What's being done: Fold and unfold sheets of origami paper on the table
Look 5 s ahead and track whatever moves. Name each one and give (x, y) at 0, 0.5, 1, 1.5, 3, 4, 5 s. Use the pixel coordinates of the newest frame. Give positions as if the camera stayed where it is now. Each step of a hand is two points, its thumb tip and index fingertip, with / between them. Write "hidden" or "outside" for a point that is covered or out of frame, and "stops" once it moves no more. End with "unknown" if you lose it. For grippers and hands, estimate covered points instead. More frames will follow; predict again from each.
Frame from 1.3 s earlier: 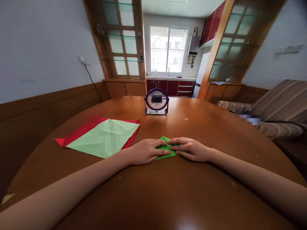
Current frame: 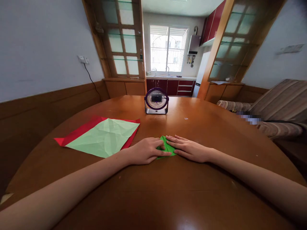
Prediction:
left hand: (159, 155)/(173, 156) (160, 154)/(173, 156) (160, 154)/(173, 157) (159, 155)/(173, 158) (165, 149)/(168, 142) (164, 156)/(171, 154) (171, 153)/(171, 148)
right hand: (175, 153)/(165, 142) (176, 153)/(165, 142) (173, 152)/(163, 141) (173, 151)/(163, 141) (173, 146)/(167, 144) (177, 148)/(170, 142) (196, 153)/(200, 157)

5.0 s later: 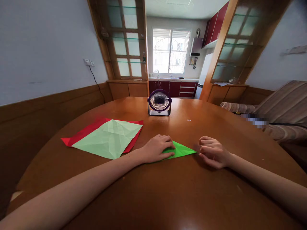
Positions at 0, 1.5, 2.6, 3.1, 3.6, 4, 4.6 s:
bright green folded origami paper: (173, 150) (169, 150) (172, 157) (174, 156) (172, 157) stops
left hand: (174, 154)/(174, 150) (168, 145)/(168, 135) (170, 139)/(166, 144) (167, 135)/(160, 141) (167, 138)/(160, 143) (170, 142)/(164, 146) (170, 139)/(161, 147)
right hand: (200, 155)/(204, 159) (181, 149)/(182, 150) (177, 145)/(179, 143) (177, 143)/(180, 142) (177, 144)/(179, 144) (177, 143)/(179, 144) (177, 140)/(179, 141)

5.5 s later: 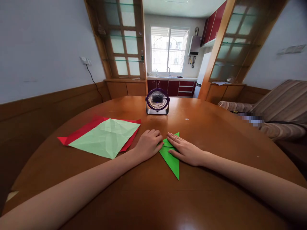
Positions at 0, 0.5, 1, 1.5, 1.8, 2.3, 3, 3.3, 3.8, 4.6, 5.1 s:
bright green folded origami paper: (172, 153) (172, 153) (172, 153) (171, 152) (170, 152) (171, 153) (170, 146) (169, 141) (170, 139) (167, 141) (166, 143)
left hand: (163, 142)/(161, 142) (161, 144)/(159, 146) (157, 144)/(154, 147) (157, 148)/(155, 148) (157, 149)/(156, 147) (158, 152)/(155, 149) (158, 149)/(157, 152) (157, 148)/(157, 150) (159, 145)/(154, 149) (158, 145)/(156, 146) (157, 144)/(156, 146)
right hand: (168, 153)/(166, 138) (170, 161)/(162, 141) (169, 164)/(162, 143) (168, 166)/(163, 143) (170, 153)/(167, 136) (174, 150)/(169, 132) (179, 149)/(171, 150) (179, 154)/(172, 149) (173, 143)/(180, 149) (173, 144)/(164, 133) (169, 142)/(162, 140)

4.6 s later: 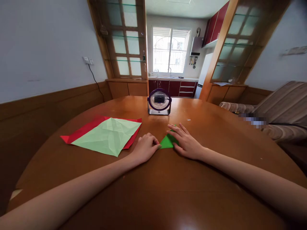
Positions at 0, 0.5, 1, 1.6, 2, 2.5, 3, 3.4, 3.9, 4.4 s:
bright green folded origami paper: (169, 142) (168, 144) (167, 139) (159, 139) (158, 140) (158, 140) (157, 141) (156, 140) (157, 140) (158, 142)
left hand: (160, 145)/(158, 147) (160, 144)/(159, 146) (156, 132)/(154, 132) (162, 138)/(157, 133) (161, 136)/(158, 133) (159, 135)/(155, 131) (157, 133)/(153, 131) (153, 129)/(150, 129) (148, 126)/(151, 127) (154, 132)/(153, 128)
right hand: (175, 144)/(166, 133) (171, 143)/(164, 140) (171, 132)/(170, 137) (166, 137)/(166, 141) (167, 140)/(166, 143) (168, 137)/(168, 142) stops

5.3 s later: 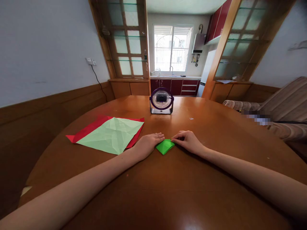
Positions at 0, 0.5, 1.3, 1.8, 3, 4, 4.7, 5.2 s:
left hand: (159, 143)/(168, 141) (165, 160)/(169, 141) (166, 161)/(169, 139) (166, 168)/(173, 145) (166, 154)/(160, 146) (165, 151)/(166, 141) (160, 146)/(156, 145) (160, 147)/(150, 145)
right hand: (172, 140)/(171, 142) (172, 140)/(171, 141) (176, 143)/(171, 146) (177, 143)/(173, 145) (172, 149)/(161, 143) (176, 148)/(167, 142) (180, 146)/(176, 145) (180, 144)/(180, 145)

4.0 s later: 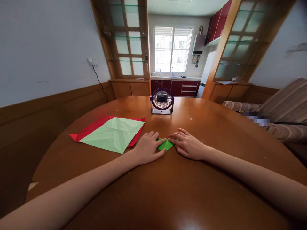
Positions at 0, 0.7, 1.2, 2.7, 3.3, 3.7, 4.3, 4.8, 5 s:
bright green folded origami paper: (165, 144) (164, 144) (164, 144) (167, 145) (168, 144) stops
left hand: (166, 150)/(166, 141) (161, 145)/(157, 144) (161, 146)/(151, 144) (157, 141)/(159, 143) (154, 142)/(158, 144) (154, 143)/(158, 144) (153, 144)/(157, 145) stops
right hand: (176, 147)/(168, 141) (180, 145)/(176, 144) (181, 144)/(180, 144) (169, 142)/(168, 141) (174, 150)/(170, 149) (175, 155)/(164, 148) (176, 155)/(166, 153) stops

